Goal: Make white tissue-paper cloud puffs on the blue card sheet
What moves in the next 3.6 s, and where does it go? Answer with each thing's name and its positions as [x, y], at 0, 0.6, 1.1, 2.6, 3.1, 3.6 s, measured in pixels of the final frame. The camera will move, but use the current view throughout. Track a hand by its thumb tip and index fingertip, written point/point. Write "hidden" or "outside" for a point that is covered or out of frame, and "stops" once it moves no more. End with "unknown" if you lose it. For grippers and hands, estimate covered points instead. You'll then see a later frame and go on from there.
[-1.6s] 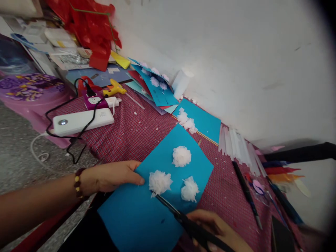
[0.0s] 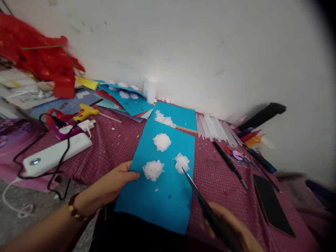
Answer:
blue card sheet with three white puffs: [160, 175] [162, 174] [162, 177] [202, 161] [193, 156] [193, 156]
pointed wooden stick: hidden hidden hidden [186, 133] [164, 138] [145, 143]
black-handled scissors: hidden [195, 194] [195, 198] [223, 173] [220, 171] [217, 170]
left hand: [145, 177]/[152, 166] [147, 177]/[153, 169] [149, 181]/[155, 171] [190, 155]/[195, 154] [179, 141]/[182, 142] [152, 134]/[155, 135]

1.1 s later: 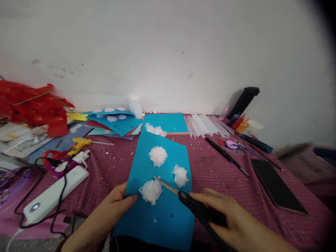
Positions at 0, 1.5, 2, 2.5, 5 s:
blue card sheet with three white puffs: [158, 189] [194, 167] [184, 174] stops
pointed wooden stick: hidden [173, 139] [155, 150] [139, 159] [141, 153]
black-handled scissors: [189, 201] [222, 167] [218, 166] [215, 166] hidden
left hand: [142, 196]/[149, 185] [178, 160]/[185, 157] [172, 148]/[175, 147] [144, 148]/[148, 148] [155, 121]/[153, 123]
right hand: [206, 221]/[187, 196] [230, 174]/[224, 165] unknown

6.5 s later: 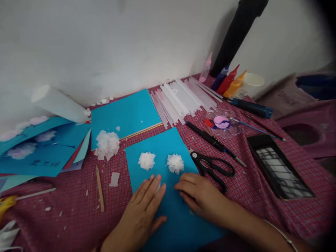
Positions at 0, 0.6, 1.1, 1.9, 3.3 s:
left hand: [156, 205]/[163, 186] [145, 210]/[139, 176] [151, 197]/[154, 177] [161, 194]/[164, 188] [143, 242]/[154, 226]
right hand: [181, 193]/[175, 195] [181, 192]/[174, 194] [180, 193]/[174, 194] [184, 189]/[176, 190] [203, 218]/[194, 206]

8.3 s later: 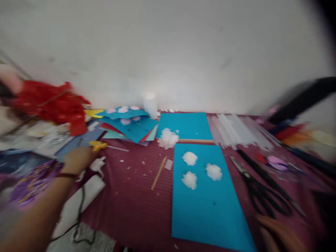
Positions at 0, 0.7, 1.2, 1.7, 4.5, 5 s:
yellow hot glue gun: hidden hidden outside outside hidden [250, 232]

